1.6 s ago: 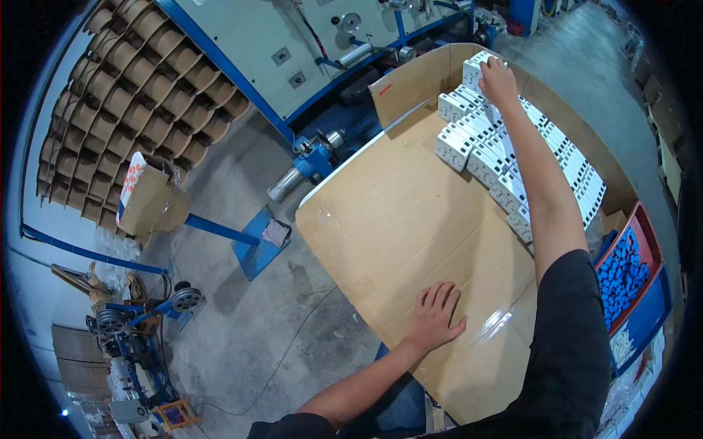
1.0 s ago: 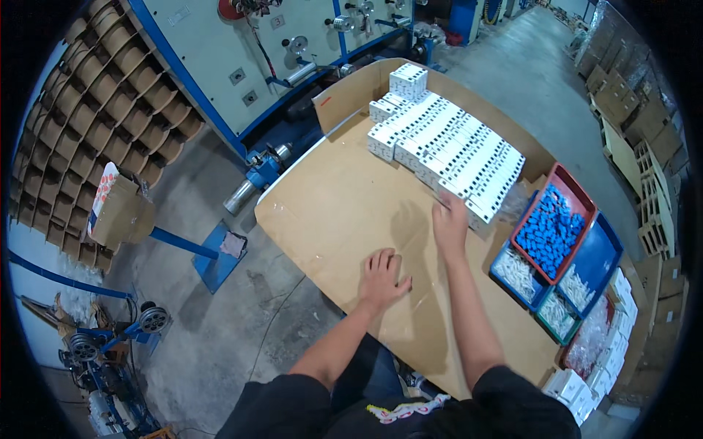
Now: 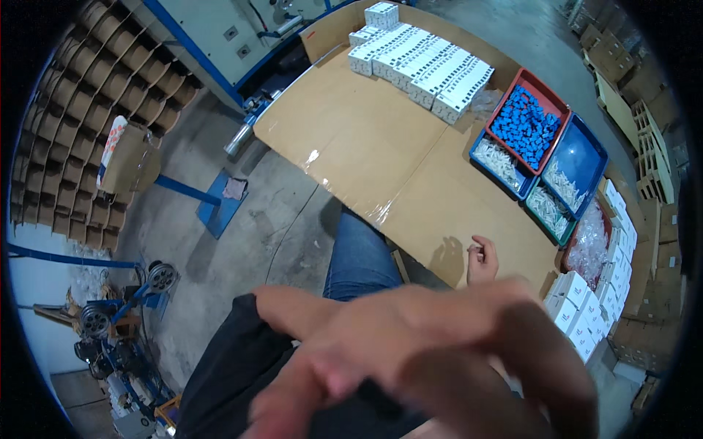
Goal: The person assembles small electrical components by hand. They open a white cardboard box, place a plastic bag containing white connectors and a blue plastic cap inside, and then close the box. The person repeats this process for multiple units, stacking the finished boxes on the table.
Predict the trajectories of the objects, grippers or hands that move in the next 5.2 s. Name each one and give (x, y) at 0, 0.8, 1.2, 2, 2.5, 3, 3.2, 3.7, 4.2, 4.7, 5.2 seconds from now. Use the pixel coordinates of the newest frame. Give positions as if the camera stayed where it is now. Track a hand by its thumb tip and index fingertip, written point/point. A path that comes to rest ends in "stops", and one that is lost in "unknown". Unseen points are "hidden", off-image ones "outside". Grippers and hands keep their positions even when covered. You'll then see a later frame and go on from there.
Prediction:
white cardboard box lid: hidden hidden hidden hidden hidden hidden hidden (613, 275) (596, 266) (547, 269) (525, 265)
white cardboard box base: hidden hidden hidden hidden hidden hidden hidden hidden (594, 264) (545, 267) (522, 263)
right hand: (473, 248)/(473, 240) (479, 255)/(480, 247) (480, 258)/(481, 250) (508, 271)/(512, 263) (558, 310)/(565, 306) (597, 299)/(604, 298) (605, 279)/(613, 281) (607, 266)/(616, 274) (579, 276)/(614, 261) (517, 285)/(549, 271) (496, 287)/(542, 253)

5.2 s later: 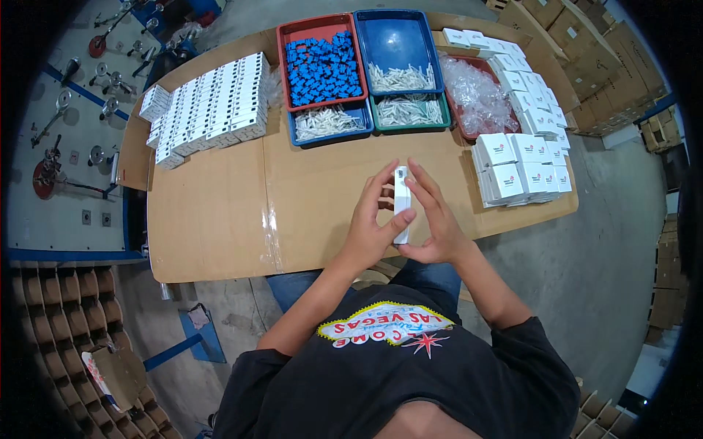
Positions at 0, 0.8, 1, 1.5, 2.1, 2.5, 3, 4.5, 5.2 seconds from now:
white cardboard box lid: (403, 204) (395, 216) (392, 212) (387, 205) (372, 208) (371, 210) (370, 213) (365, 213) (370, 206)
white cardboard box base: (399, 205) (389, 217) (387, 214) (381, 208) (367, 210) (367, 212) (367, 214) (360, 218) (365, 208)
left hand: (415, 214)/(392, 165) (376, 190)/(405, 201) (373, 188)/(401, 195) (402, 240)/(366, 167) (350, 186)/(374, 189) (355, 193)/(376, 193) (354, 196)/(373, 194) (344, 194)/(368, 197) (349, 192)/(362, 184)
right hand: (397, 245)/(405, 181) (387, 259)/(391, 183) (387, 252)/(388, 180) (384, 249)/(399, 214) (370, 229)/(368, 185) (369, 233)/(368, 185) (375, 231)/(366, 190) (379, 199)/(357, 196) (366, 218)/(361, 182)

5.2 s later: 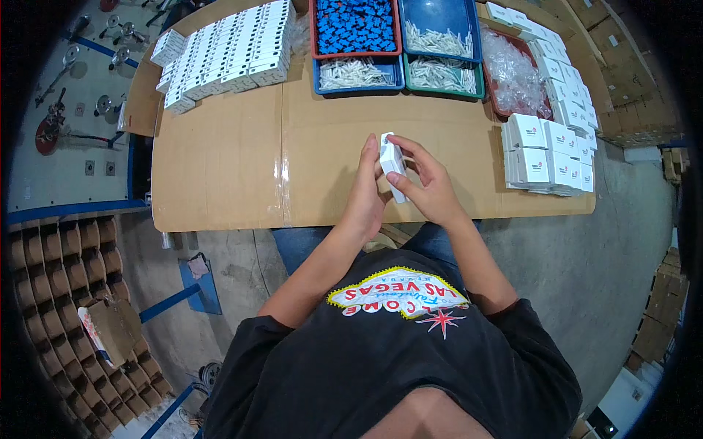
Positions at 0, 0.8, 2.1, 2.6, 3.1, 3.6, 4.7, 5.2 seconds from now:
white cardboard box lid: (395, 166) (399, 165) (391, 177) (380, 167) (379, 170) (383, 178) (405, 175) (395, 174)
white cardboard box base: (390, 167) (392, 169) (386, 178) (375, 168) (375, 171) (378, 180) (402, 176) (391, 175)
left hand: (375, 148)/(388, 142) (388, 155)/(408, 157) (374, 161)/(395, 162) (372, 161)/(387, 166) (370, 159)/(388, 164) (368, 157)/(389, 164) (398, 185)/(382, 141) (381, 159)/(404, 162)
right hand: (390, 178)/(390, 138) (402, 178)/(400, 143) (396, 189)/(398, 151) (388, 189)/(387, 160) (390, 186)/(385, 159) (403, 171)/(388, 160) (400, 170)/(394, 144) (386, 192)/(395, 150)

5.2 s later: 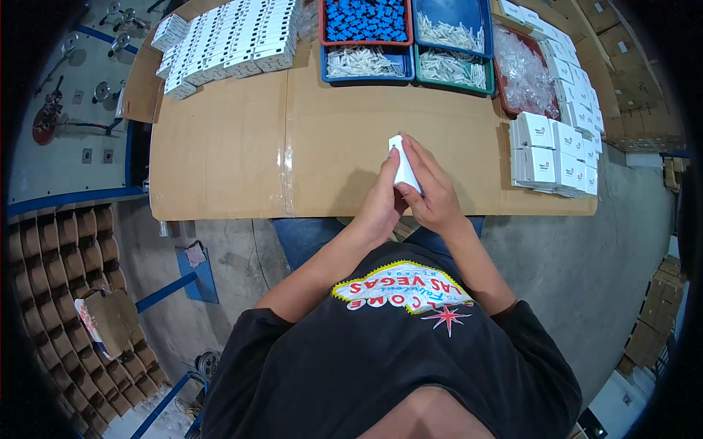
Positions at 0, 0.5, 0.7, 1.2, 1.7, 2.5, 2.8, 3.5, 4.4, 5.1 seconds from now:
white cardboard box lid: (405, 167) (401, 163) (402, 160) (403, 155) (412, 159) (389, 155) (388, 154) (396, 159) stops
white cardboard box base: (401, 168) (392, 165) (393, 162) (396, 156) (406, 160) (384, 157) (383, 157) (391, 160) stops
left hand: (392, 150)/(413, 155) (383, 150)/(406, 151) (388, 149)/(407, 146) (415, 179)/(379, 119) (417, 194)/(393, 130) (378, 151)/(399, 155) (379, 149)/(396, 152) (408, 188)/(384, 130) (385, 150)/(407, 152) (385, 152)/(404, 152)
right hand: (396, 185)/(406, 142) (401, 180)/(400, 141) (407, 176)/(401, 137) (427, 166)/(417, 139) (413, 158)/(412, 133) (402, 174)/(397, 143) (402, 175)/(394, 145) (417, 158)/(408, 137) (391, 186)/(396, 143) (403, 179)/(396, 141)

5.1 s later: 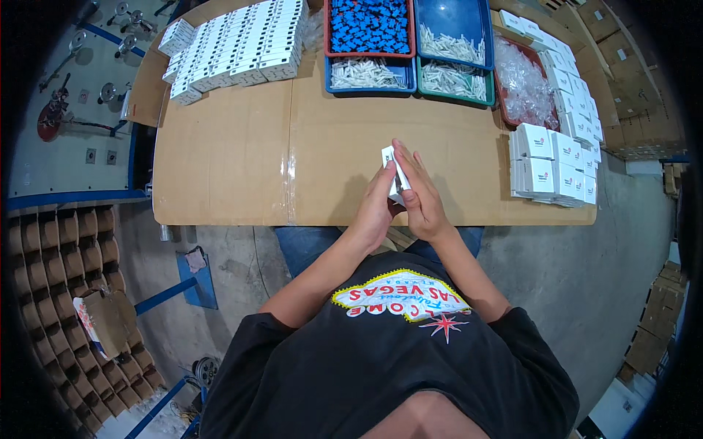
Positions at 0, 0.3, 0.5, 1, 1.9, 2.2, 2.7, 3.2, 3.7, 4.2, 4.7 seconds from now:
white cardboard box lid: (400, 173) (398, 171) (406, 180) (393, 171) (382, 169) (382, 171) (386, 175) (390, 172) (393, 172) (399, 174) (401, 169)
white cardboard box base: (392, 176) (393, 172) (401, 181) (388, 172) (377, 174) (378, 176) (384, 181) (384, 173) (389, 173) (391, 178) (395, 170)
left hand: (387, 163)/(405, 163) (405, 189)/(380, 139) (410, 210)/(394, 148) (384, 160)/(405, 168) (361, 153)/(393, 160) (354, 147)/(397, 158) (350, 151)/(397, 165) (377, 163)/(392, 164) (387, 165)/(405, 170) (386, 166)/(404, 169) (405, 197)/(378, 139)
right hand: (404, 189)/(398, 152) (420, 174)/(410, 150) (420, 166)/(406, 158) (400, 189)/(403, 157) (400, 188)/(394, 158) (399, 208)/(395, 167) (398, 196)/(394, 168) (389, 197)/(393, 160) (395, 188)/(397, 154) (411, 182)/(398, 154) (400, 189)/(404, 149)

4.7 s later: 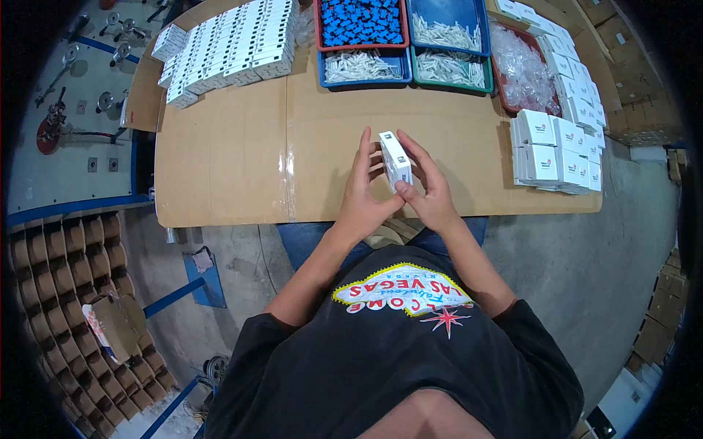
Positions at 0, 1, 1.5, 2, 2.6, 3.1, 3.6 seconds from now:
white cardboard box lid: (398, 161) (390, 165) (376, 164) (377, 164) (395, 164) (397, 176) (405, 175)
white cardboard box base: (392, 162) (385, 167) (370, 166) (372, 166) (386, 169) (393, 179) (393, 184)
left hand: (404, 189)/(373, 131) (379, 159)/(399, 160) (368, 161)/(386, 163) (377, 166)/(369, 144) (398, 198)/(373, 141) (405, 206)/(390, 145) (407, 214)/(389, 152)
right hand: (397, 181)/(400, 140) (395, 192)/(397, 152) (389, 186)/(384, 156) (398, 180)/(390, 149) (397, 181)/(391, 144) (392, 167)/(389, 146) (402, 173)/(393, 146)

